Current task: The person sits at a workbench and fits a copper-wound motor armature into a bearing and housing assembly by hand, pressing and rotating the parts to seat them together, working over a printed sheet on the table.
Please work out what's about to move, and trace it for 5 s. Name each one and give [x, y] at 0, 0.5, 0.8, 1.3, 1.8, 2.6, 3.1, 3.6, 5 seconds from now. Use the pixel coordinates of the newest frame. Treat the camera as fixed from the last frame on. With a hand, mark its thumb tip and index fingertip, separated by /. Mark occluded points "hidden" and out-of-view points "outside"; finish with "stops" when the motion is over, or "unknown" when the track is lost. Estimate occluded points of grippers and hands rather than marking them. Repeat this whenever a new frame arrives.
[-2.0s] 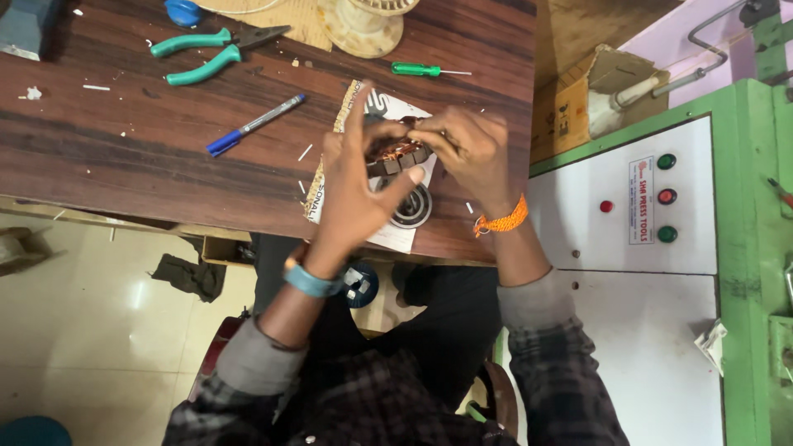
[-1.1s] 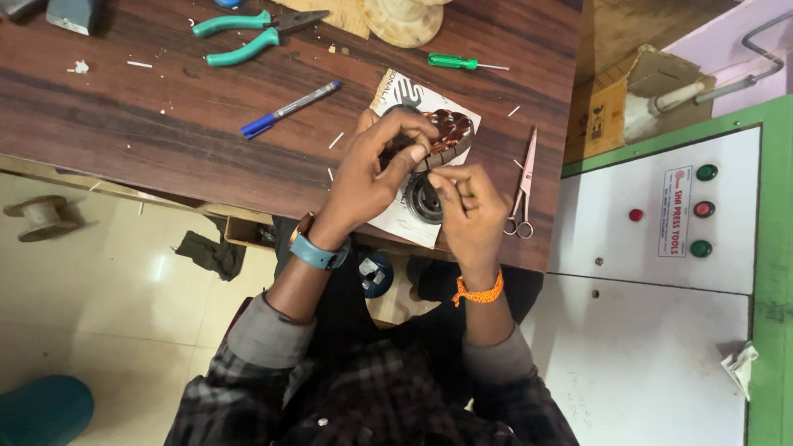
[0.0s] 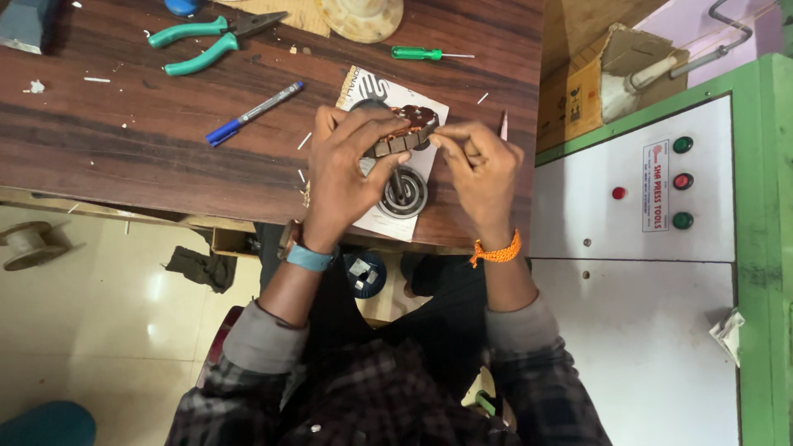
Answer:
left hand: [409, 157]/[404, 122] [413, 154]/[403, 122] [413, 156]/[404, 122] [398, 128]/[355, 52] [391, 140]/[398, 116] [418, 163]/[409, 117] [412, 154]/[406, 123] [421, 158]/[374, 93] [409, 155]/[403, 124]
right hand: [435, 134]/[441, 128] [434, 133]/[442, 129] [433, 126]/[440, 121] [405, 108]/[412, 102] [402, 164]/[409, 166] [419, 179]/[419, 181] [468, 137]/[469, 137] [418, 106]/[425, 99] [459, 150]/[461, 143]

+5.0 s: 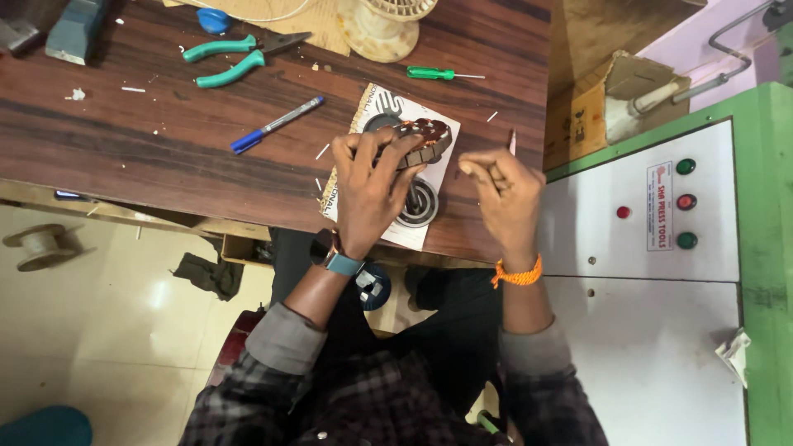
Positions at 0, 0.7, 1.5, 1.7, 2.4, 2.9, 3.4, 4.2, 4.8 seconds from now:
left hand: [420, 167]/[415, 137] [420, 147]/[371, 70] [430, 177]/[425, 132] [431, 167]/[427, 137] [420, 143]/[368, 69] [402, 150]/[409, 129] [430, 166]/[426, 136] [411, 136]/[371, 69] [412, 158]/[387, 80]
right hand: [468, 164]/[470, 157] [427, 114]/[433, 113] [446, 187]/[449, 194] [476, 179]/[479, 176] [425, 110]/[431, 106] [415, 180]/[421, 186] [466, 176]/[465, 171] [414, 127]/[428, 124] [422, 176]/[430, 180]

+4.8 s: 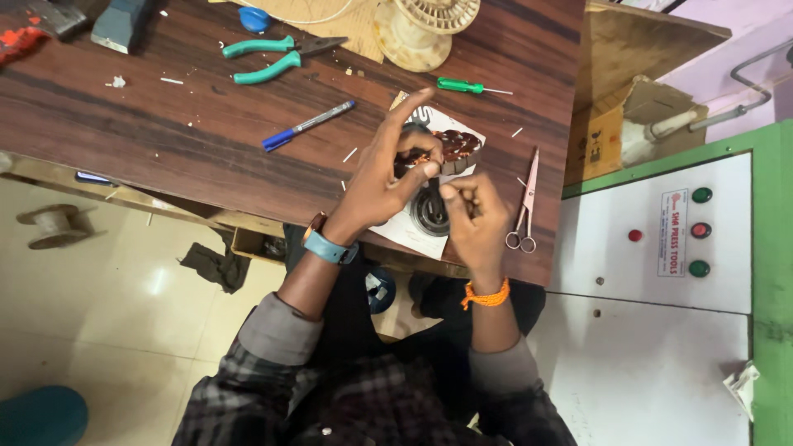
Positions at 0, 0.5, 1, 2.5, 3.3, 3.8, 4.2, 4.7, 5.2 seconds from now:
left hand: [438, 168]/[420, 89] [451, 176]/[444, 132] [454, 176]/[447, 140] [452, 182]/[450, 147] [446, 164]/[410, 80] [432, 162]/[441, 140] [453, 180]/[450, 146] [450, 178]/[448, 147] [441, 167]/[407, 84]
right hand: [444, 186]/[451, 190] [477, 185]/[476, 184] [466, 141]/[472, 139] [489, 155]/[493, 152] [453, 134]/[464, 132] [436, 193]/[443, 196] [477, 199]/[476, 195] [468, 139]/[474, 136] [452, 148]/[461, 146]

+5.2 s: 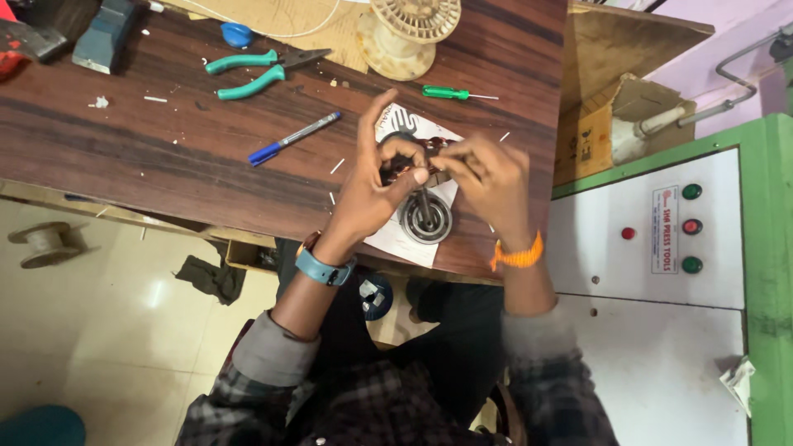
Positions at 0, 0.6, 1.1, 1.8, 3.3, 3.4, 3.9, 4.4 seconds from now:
left hand: [428, 175]/[391, 93] [437, 195]/[428, 142] [435, 185]/[432, 155] [422, 173]/[407, 107] [431, 166]/[381, 91] [429, 163]/[388, 87] [425, 168]/[432, 145] [426, 184]/[434, 150]
right hand: [439, 155]/[447, 153] [432, 210]/[434, 215] [469, 163]/[476, 161] [430, 171]/[445, 169] [439, 137]/[447, 134] [438, 135]/[449, 132] [430, 198]/[435, 203] [470, 188]/[471, 184]

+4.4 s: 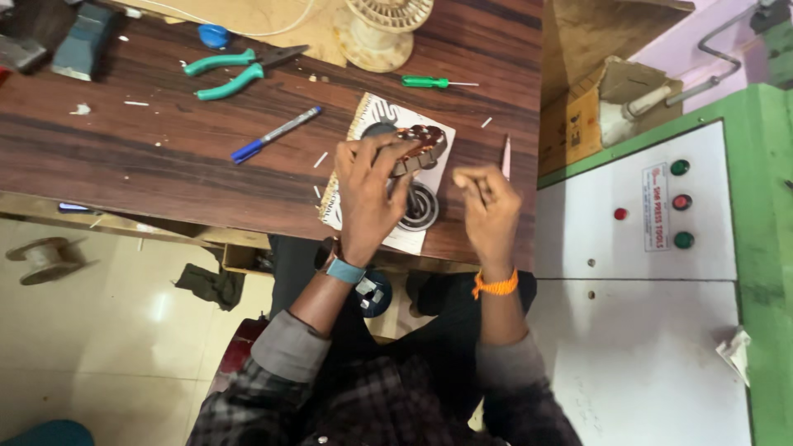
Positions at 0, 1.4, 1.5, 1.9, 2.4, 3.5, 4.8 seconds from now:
left hand: [412, 173]/[416, 138] [408, 157]/[416, 140] [418, 174]/[417, 137] [418, 174]/[415, 141] [425, 179]/[404, 127] [426, 178]/[422, 137] [407, 156]/[413, 132]
right hand: [457, 175]/[457, 172] [418, 187]/[423, 194] [417, 197]/[420, 204] [452, 186]/[449, 182] [434, 134]/[441, 131] [452, 195]/[455, 200] [417, 188]/[422, 192]

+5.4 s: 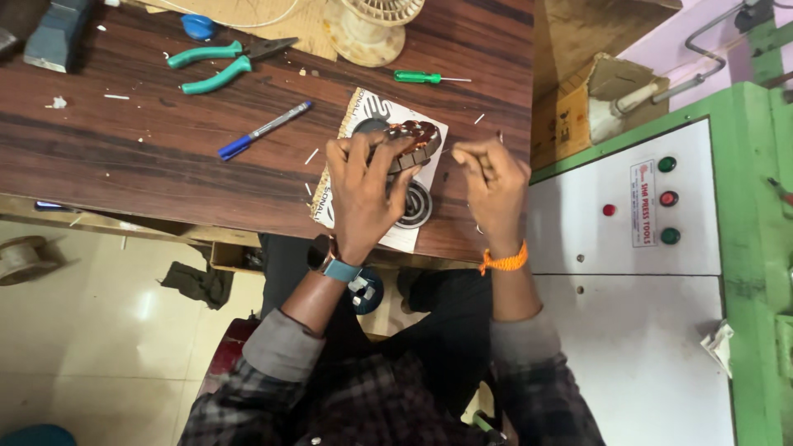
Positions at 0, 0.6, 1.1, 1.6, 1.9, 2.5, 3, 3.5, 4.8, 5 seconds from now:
left hand: [416, 168]/[407, 138] [413, 154]/[357, 80] [401, 154]/[405, 133] [421, 171]/[413, 117] [414, 177]/[406, 130] [408, 176]/[400, 139] [412, 169]/[398, 140] [413, 170]/[400, 141] [392, 154]/[397, 132] [391, 153]/[395, 137]
right hand: [461, 153]/[460, 148] [411, 119]/[422, 116] [408, 182]/[414, 186] [443, 176]/[445, 175] [432, 178]/[434, 180] [429, 194]/[428, 194] [454, 160]/[456, 157] [438, 136]/[443, 132] [399, 181]/[406, 185] [402, 183]/[407, 190]

